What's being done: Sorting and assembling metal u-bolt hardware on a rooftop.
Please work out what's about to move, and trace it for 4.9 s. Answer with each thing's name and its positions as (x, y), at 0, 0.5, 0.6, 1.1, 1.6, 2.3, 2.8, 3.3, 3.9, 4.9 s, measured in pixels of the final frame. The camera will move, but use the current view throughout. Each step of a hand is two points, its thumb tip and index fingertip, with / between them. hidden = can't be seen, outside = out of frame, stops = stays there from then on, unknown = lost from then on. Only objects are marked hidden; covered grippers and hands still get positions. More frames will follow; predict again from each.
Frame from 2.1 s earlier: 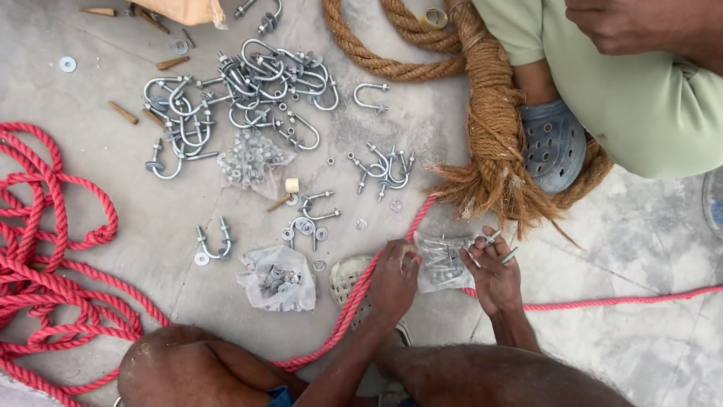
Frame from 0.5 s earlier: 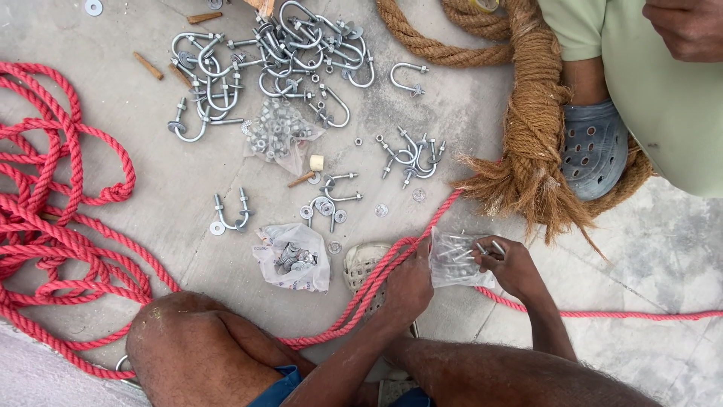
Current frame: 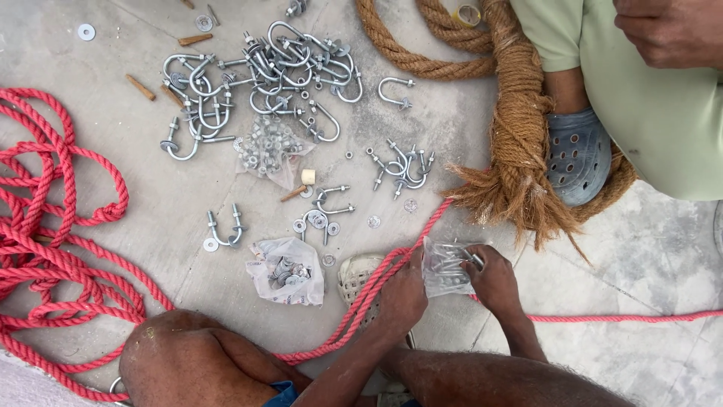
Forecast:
metal u-bolt: (473, 260) (464, 258) (474, 258) (476, 259) (473, 258) (401, 230) (470, 250) (468, 246) (379, 226) (352, 268)
small hex nut: hidden hidden hidden hidden hidden hidden hidden hidden (326, 236) (318, 254)
left hand: (416, 282)/(413, 243) (372, 260)/(363, 235) (333, 244)/(321, 224) (317, 240)/(305, 220) (329, 238)/(319, 220) (349, 242)/(343, 225) (327, 110)/(331, 103) (317, 115)/(320, 109) (317, 236)/(326, 231) (311, 263)/(323, 222)
right hand: (459, 265)/(470, 251) (459, 263)/(460, 253) (464, 262)/(466, 254) (464, 263)/(466, 261) (464, 263)/(468, 255) (393, 230)/(387, 222) (457, 258)/(451, 252) (463, 257)/(456, 250) (374, 235)/(363, 223) (350, 254)/(345, 275)

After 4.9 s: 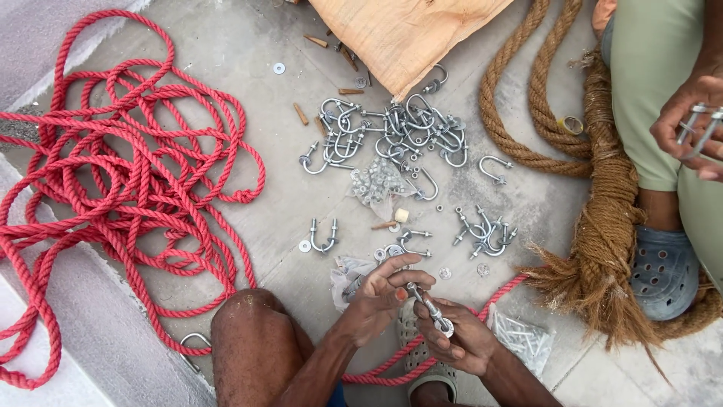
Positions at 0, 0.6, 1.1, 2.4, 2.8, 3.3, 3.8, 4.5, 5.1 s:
metal u-bolt: (432, 311) (432, 310) (435, 300) (453, 274) stops
metal u-bolt: (392, 253) (392, 253) (392, 253) (392, 253) (392, 253) (386, 270) (392, 266) (441, 295) (439, 296)
plastic bag of washers: (351, 282) (351, 282) (351, 282) (368, 289) (368, 287) (361, 293) (368, 296) stops
left hand: (408, 292)/(418, 261) (411, 283)/(421, 260) (412, 275)/(427, 260) (374, 293)/(378, 288) (375, 294)/(375, 284) (366, 299)/(364, 288) (374, 254)/(379, 245) (397, 266)/(394, 257) (386, 255)/(388, 253)
right hand: (430, 298)/(424, 315) (431, 303)/(429, 318) (433, 291)/(429, 310) (468, 285)/(469, 286) (438, 279)/(435, 273) (400, 260)/(394, 252) (407, 259)/(402, 251) (454, 286)/(454, 283) (448, 286)/(448, 283)

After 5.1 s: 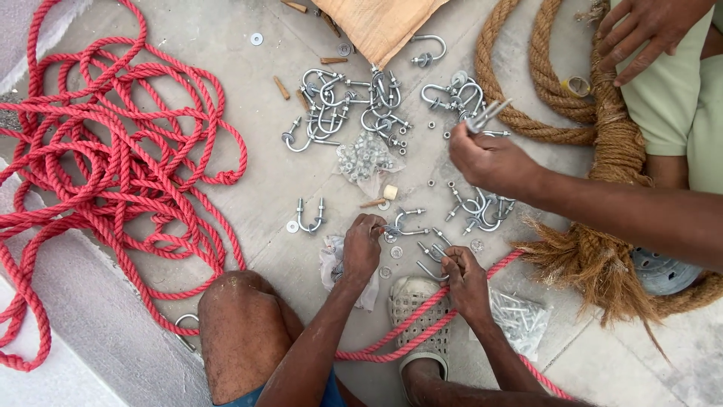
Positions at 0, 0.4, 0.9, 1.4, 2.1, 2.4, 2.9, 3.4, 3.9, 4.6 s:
metal u-bolt: (434, 267) (434, 266) (434, 267) (424, 265) (409, 266) (410, 269) (408, 263) (407, 265) (416, 269) (416, 292)
flat metal washer: hidden (390, 236) (391, 235) (396, 248) (393, 257) (398, 261) (401, 257) (404, 256) hidden hidden
left hand: (380, 227)/(382, 225) (380, 227)/(382, 223) (389, 234)/(390, 229) (386, 247)/(382, 247) (388, 257)/(384, 258) (397, 265)/(391, 263) (388, 266)/(398, 246) (398, 273)/(405, 245) (400, 273)/(401, 240) (420, 270)/(413, 247)
right hand: (443, 257)/(444, 254) (443, 258)/(444, 254) (443, 260)/(443, 256) (431, 263)/(431, 252) (419, 271)/(419, 257) (417, 280)/(412, 264) (418, 278)/(414, 264) (415, 279)/(407, 265) (415, 273)/(420, 254) (429, 273)/(419, 265)

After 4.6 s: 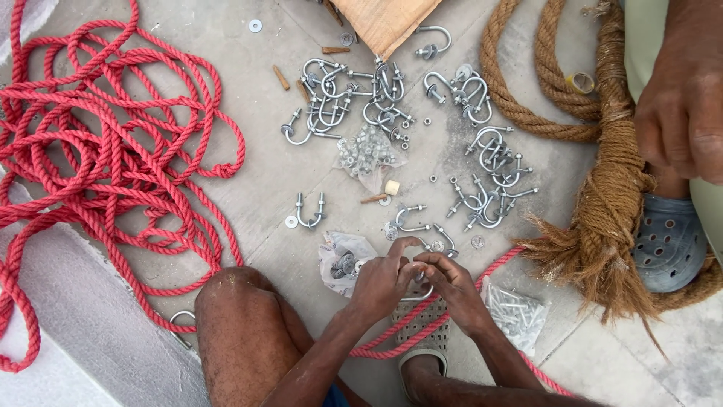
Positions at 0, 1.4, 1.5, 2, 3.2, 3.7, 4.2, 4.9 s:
metal u-bolt: (418, 287) (439, 270) (439, 269) (439, 266) (409, 262) (414, 246) (422, 255) (426, 264)
left hand: (420, 265)/(414, 242) (403, 144)/(407, 133) (403, 146)/(406, 135) (402, 142)/(407, 131) (396, 245)/(392, 253) (394, 248)/(398, 236) (395, 246)/(404, 242) (403, 245)/(418, 240)
right hand: (430, 268)/(419, 260) (429, 274)/(428, 271) (429, 273)/(429, 273) (429, 272)/(434, 266) (411, 260)/(411, 250) unknown

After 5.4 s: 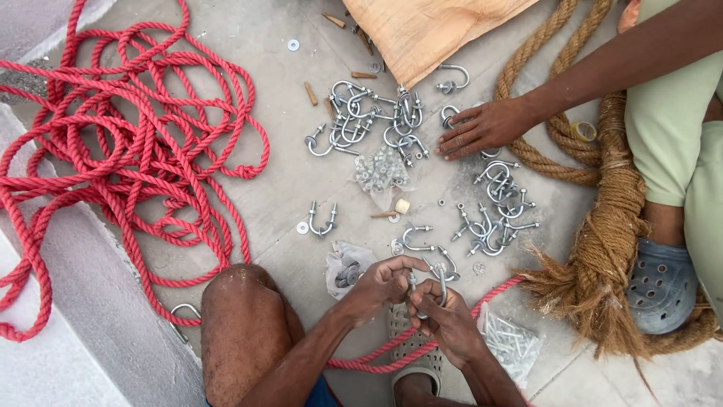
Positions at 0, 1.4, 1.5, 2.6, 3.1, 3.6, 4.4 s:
metal u-bolt: (427, 291) (425, 284) (429, 281) (402, 272) (402, 298) (428, 307) (424, 293)
flat metal washer: hidden hidden hidden hidden (414, 313) (429, 323) (427, 312)
left hand: (405, 277)/(418, 265) (406, 284)/(413, 270) (406, 279)/(413, 271) (386, 252)/(389, 279) (395, 272)/(403, 268) (398, 263)/(413, 252) (404, 270)/(415, 264)
right hand: (418, 292)/(417, 302) (419, 297)/(417, 297) (420, 296)/(420, 297) (407, 284)/(413, 273) (410, 287)/(399, 301) (420, 291)/(412, 315) (423, 285)/(420, 310)

